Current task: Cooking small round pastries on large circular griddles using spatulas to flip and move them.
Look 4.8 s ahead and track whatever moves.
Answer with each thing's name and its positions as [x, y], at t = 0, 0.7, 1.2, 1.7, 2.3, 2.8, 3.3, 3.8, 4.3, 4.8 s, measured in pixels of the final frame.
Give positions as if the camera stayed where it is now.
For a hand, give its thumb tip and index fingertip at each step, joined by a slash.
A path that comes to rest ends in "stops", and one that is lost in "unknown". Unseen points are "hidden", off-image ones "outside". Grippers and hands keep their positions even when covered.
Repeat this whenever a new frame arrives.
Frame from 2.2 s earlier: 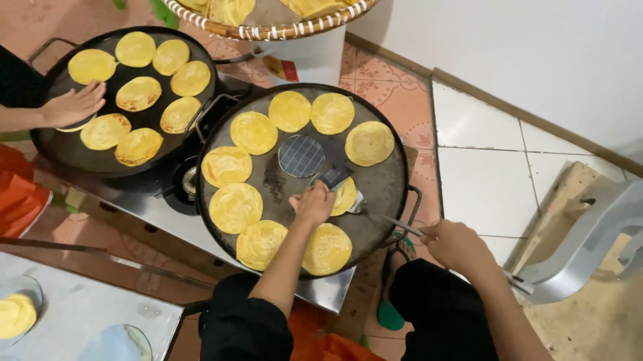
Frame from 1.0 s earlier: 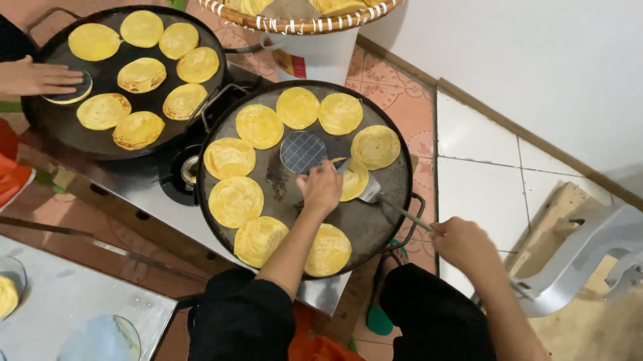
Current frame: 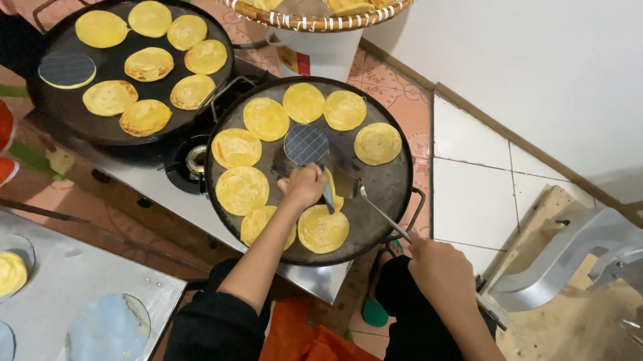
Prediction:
long metal spatula: [394, 225] [401, 210] [418, 208] [390, 251] [423, 218] [387, 203] [354, 192] [401, 243] [385, 238] [392, 225]
blue-gray plastic disc: [328, 195] [309, 176] [66, 328] outside outside outside hidden hidden hidden hidden
round yellow pastry: [334, 193] [340, 183] [357, 190] [365, 207] stops
grid-patterned plastic disc: [305, 144] [305, 144] [305, 144] [305, 144] [305, 144] [305, 144] [306, 143] [315, 173] [314, 200] [287, 200]
round yellow pastry: hidden hidden hidden hidden hidden hidden hidden [284, 156] [323, 195] hidden
left hand: [319, 174]/[316, 183] [294, 170]/[296, 179] [45, 332]/[46, 338] unknown
right hand: [418, 253]/[410, 238] [423, 234]/[413, 225] [436, 221]/[438, 229] [424, 276]/[414, 271] [445, 244]/[438, 226] [405, 209]/[410, 222] [375, 218]/[373, 209] [451, 290]/[440, 266] [425, 298]/[423, 271] [417, 246]/[409, 243]

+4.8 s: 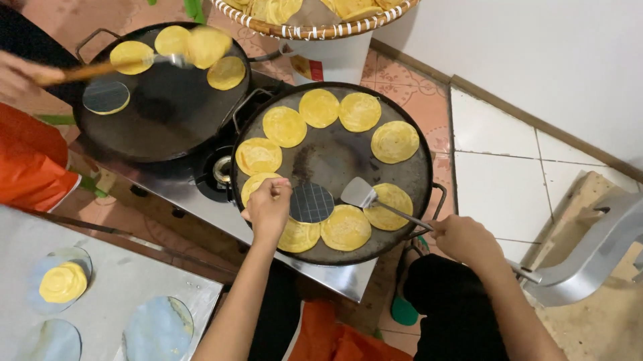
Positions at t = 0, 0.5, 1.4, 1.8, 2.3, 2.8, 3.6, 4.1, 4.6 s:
long metal spatula: [414, 221] [379, 226] [364, 202] [362, 198] [359, 205] [375, 208] [395, 206] [414, 216] [386, 192]
grid-patterned plastic disc: [310, 203] [319, 198] [291, 176] [290, 160] [297, 145] [300, 175] [317, 173] [217, 180] [124, 318]
round yellow pastry: hidden hidden [297, 170] [303, 152] [332, 144] [315, 170] [339, 174] [327, 173] [325, 145]
left hand: [286, 186]/[288, 186] [317, 220]/[312, 215] [289, 173]/[286, 172] [290, 159]/[291, 157] [317, 148]/[317, 149] [300, 171]/[298, 171] [325, 171]/[325, 173] [218, 194]/[216, 192] [106, 360]/[107, 355]
right hand: [441, 240]/[433, 238] [405, 241]/[396, 232] [392, 233]/[388, 226] [383, 231]/[378, 219] [380, 231]/[377, 228] [398, 233]/[387, 221] [414, 233]/[406, 218] [439, 242]/[435, 239] [415, 217]/[400, 202]

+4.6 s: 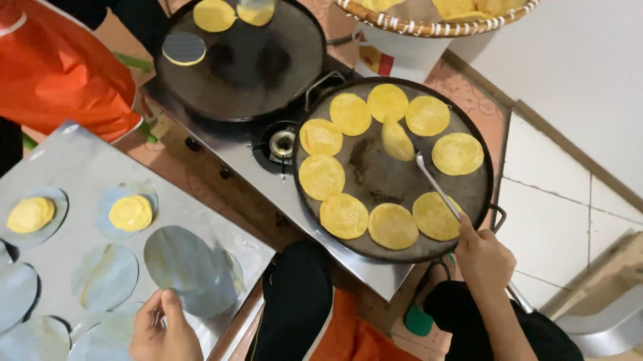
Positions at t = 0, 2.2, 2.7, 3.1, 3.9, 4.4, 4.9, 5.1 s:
long metal spatula: [447, 201] hidden [496, 231] [481, 243] [494, 239] [496, 264] [505, 271] [518, 268]
round yellow pastry: [397, 140] [370, 165] stops
blue-gray plastic disc with lettering: [125, 205] [140, 199] [126, 225] [166, 220] [434, 253] [459, 259] [468, 279] [458, 270]
yellow dough round: [131, 213] [151, 206] [135, 225] [174, 230] [420, 274] [440, 273] [469, 275] [458, 275]
left hand: [166, 294]/[165, 290] [179, 207]/[123, 193] [93, 219]/[92, 220] [131, 217]/[135, 210] [427, 285]/[415, 243] [445, 278]/[434, 255] [500, 339]/[496, 274] [463, 354]/[483, 300]

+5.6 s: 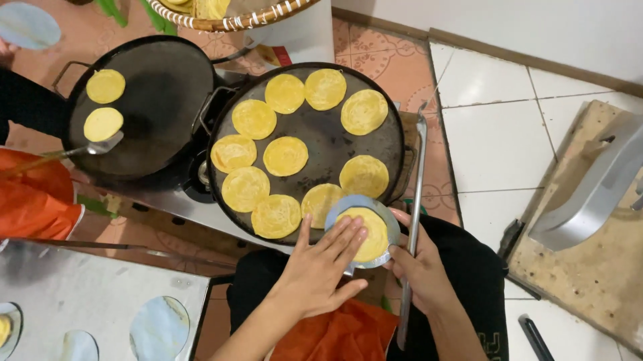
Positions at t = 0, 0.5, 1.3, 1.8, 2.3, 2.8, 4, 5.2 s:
long metal spatula: [416, 206] [435, 191] [443, 169] [434, 156] [419, 143] [409, 140] [427, 120] [424, 123]
blue-gray plastic disc with lettering: [362, 230] [372, 223] [328, 131] [327, 131] [325, 133] [325, 133] [331, 144] [331, 147]
left hand: [367, 283]/[366, 228] [358, 235]/[327, 207] [326, 150]/[331, 134] [320, 147]/[331, 133] [267, 256]/[280, 246] [322, 163]/[327, 151] [348, 123]/[338, 105] [349, 124]/[338, 106]
right hand: [387, 244]/[389, 211] [399, 237]/[407, 206] [415, 218]/[423, 205] [423, 225]/[447, 196] [439, 164]/[428, 142] [425, 162]/[421, 149] [435, 140]/[433, 131] [437, 143]/[436, 133]

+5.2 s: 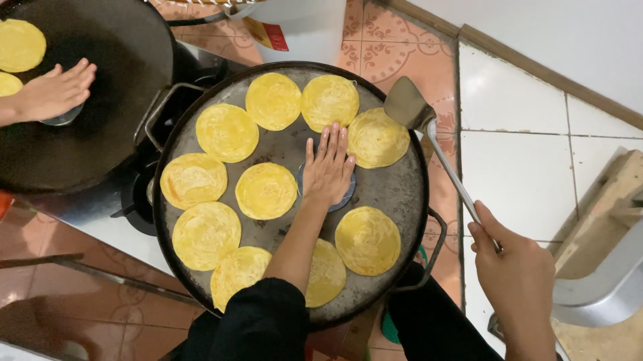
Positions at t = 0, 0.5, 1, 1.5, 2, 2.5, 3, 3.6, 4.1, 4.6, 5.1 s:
long metal spatula: [462, 191] [464, 194] [465, 193] [467, 196] [465, 200] [469, 205] [470, 202] [453, 209] [436, 219] [381, 323] [450, 322]
blue-gray plastic disc with lettering: [327, 185] [327, 183] [326, 181] [327, 181] [327, 183] [326, 177] [315, 161] [316, 170] stops
left hand: [354, 156]/[343, 128] [354, 155]/[344, 127] [352, 151]/[341, 124] [352, 194]/[341, 164] [352, 191]/[340, 164] [319, 185]/[332, 170] [296, 172]/[313, 163] [247, 204]/[260, 203] [233, 236]/[241, 222] outside outside
right hand: [477, 228]/[475, 208] [480, 230]/[477, 210] [482, 229]/[478, 209] [481, 230]/[479, 209] [478, 233]/[475, 211] [482, 235]/[478, 213] [482, 236]/[479, 215] [466, 240]/[464, 217] [455, 247]/[448, 229] outside/[411, 326] [472, 349]/[461, 331]

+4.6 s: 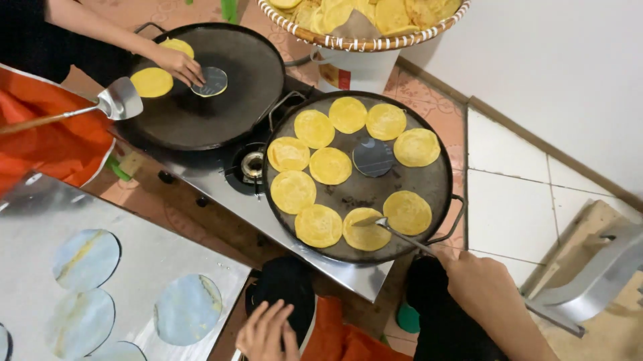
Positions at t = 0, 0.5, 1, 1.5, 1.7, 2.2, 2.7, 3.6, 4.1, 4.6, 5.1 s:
long metal spatula: [424, 247] [474, 241] [382, 236] [298, 232] [267, 230] [174, 282] [186, 307] [228, 286] [187, 301] stops
stack of blue-gray plastic discs: hidden hidden outside outside outside outside outside outside outside outside [139, 344]
left hand: [286, 317]/[293, 305] [301, 320]/[311, 309] [323, 311]/[326, 305] outside outside outside outside outside outside outside outside
right hand: [463, 270]/[445, 248] [488, 257]/[479, 252] unknown

